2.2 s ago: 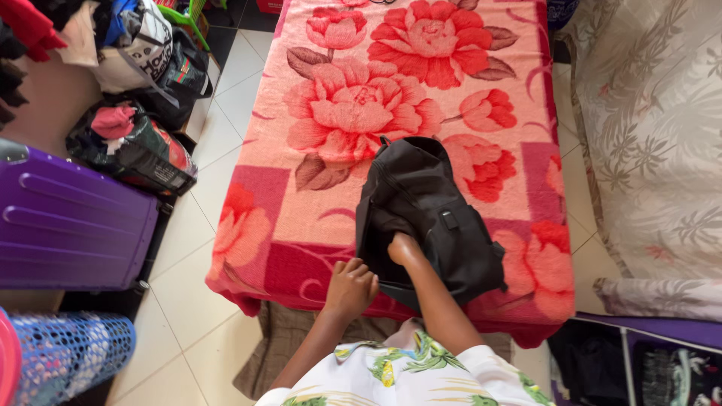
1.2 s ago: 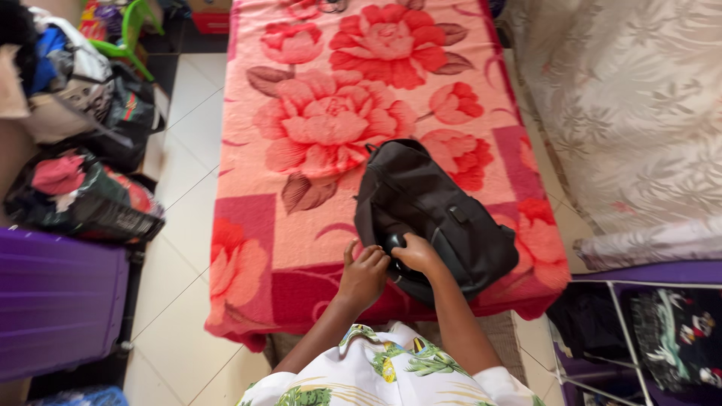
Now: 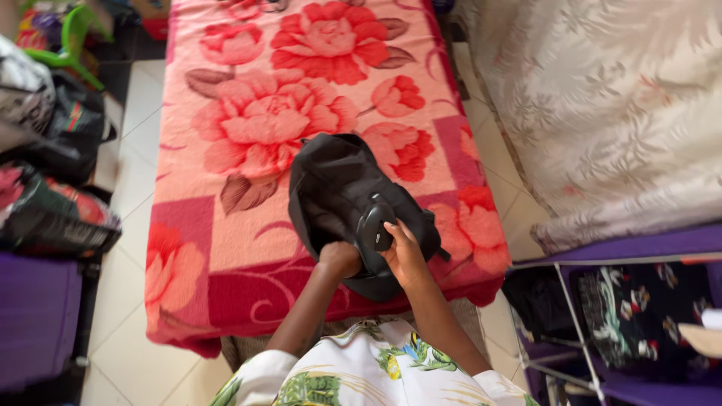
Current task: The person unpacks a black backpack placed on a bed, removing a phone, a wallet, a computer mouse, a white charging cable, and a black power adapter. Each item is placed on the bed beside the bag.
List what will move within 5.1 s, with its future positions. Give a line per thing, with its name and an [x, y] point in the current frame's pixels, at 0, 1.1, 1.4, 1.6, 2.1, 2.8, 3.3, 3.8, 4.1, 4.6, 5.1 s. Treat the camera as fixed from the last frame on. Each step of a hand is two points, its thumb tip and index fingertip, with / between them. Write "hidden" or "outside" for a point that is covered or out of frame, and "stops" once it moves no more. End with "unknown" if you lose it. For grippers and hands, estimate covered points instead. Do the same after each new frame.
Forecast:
black backpack: [352, 208] [417, 165] stops
black computer mouse: [380, 227] [121, 338] [68, 309] [46, 276] [13, 170] [73, 58] outside outside outside outside outside
left hand: [359, 256]/[352, 262] [125, 339]/[132, 331] [80, 311]/[88, 306] [63, 277]/[73, 276] [45, 183]/[55, 183] [97, 79]/[105, 82] [148, 23]/[156, 28] outside outside outside [213, 8]/[213, 12]
right hand: [388, 224]/[379, 217] [153, 301]/[155, 302] [102, 277]/[106, 279] [80, 245]/[88, 251] [42, 169]/[52, 171] [98, 76]/[104, 82] [154, 21]/[159, 25] [201, 1]/[206, 5] outside [244, 9]/[250, 17] [214, 15]/[216, 17]

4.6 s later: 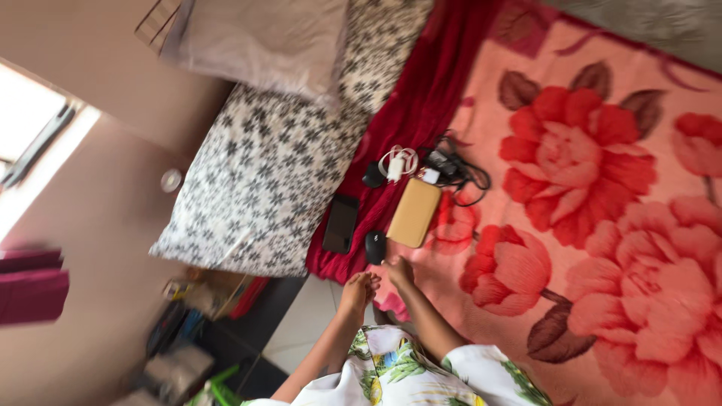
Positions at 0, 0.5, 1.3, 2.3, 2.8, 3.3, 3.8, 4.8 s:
black computer mouse: [376, 247] [594, 267] stops
left hand: [369, 271]/[374, 273] [432, 316]/[439, 321] outside outside outside outside outside outside
right hand: [377, 256]/[389, 254] [460, 324]/[453, 321] outside outside outside outside outside outside

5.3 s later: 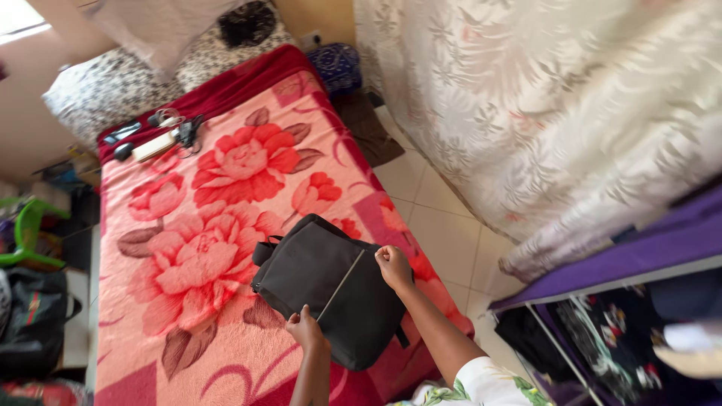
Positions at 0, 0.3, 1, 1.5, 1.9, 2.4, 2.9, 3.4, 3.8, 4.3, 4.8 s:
black backpack: [332, 289] [339, 284] [344, 275] [288, 260] [317, 285] [343, 308] [322, 318] [310, 323] [333, 320] [336, 318] [338, 311]
left hand: [304, 303]/[297, 311] [296, 293]/[292, 298] [297, 270]/[303, 269] [282, 319]/[281, 319] [296, 348]/[285, 344] [303, 349]/[301, 365] [281, 367]/[288, 368] [278, 372]/[277, 376] [311, 373]/[311, 364] [349, 399]/[348, 398] outside
right hand: [376, 251]/[380, 253] [354, 237]/[359, 232] [339, 219]/[343, 214] [357, 283]/[355, 281] [380, 325]/[380, 333] [386, 344]/[403, 325] [265, 367]/[287, 364] [304, 366]/[300, 362] [405, 318]/[405, 310] [355, 365]/[341, 359] [356, 353]/[345, 335]

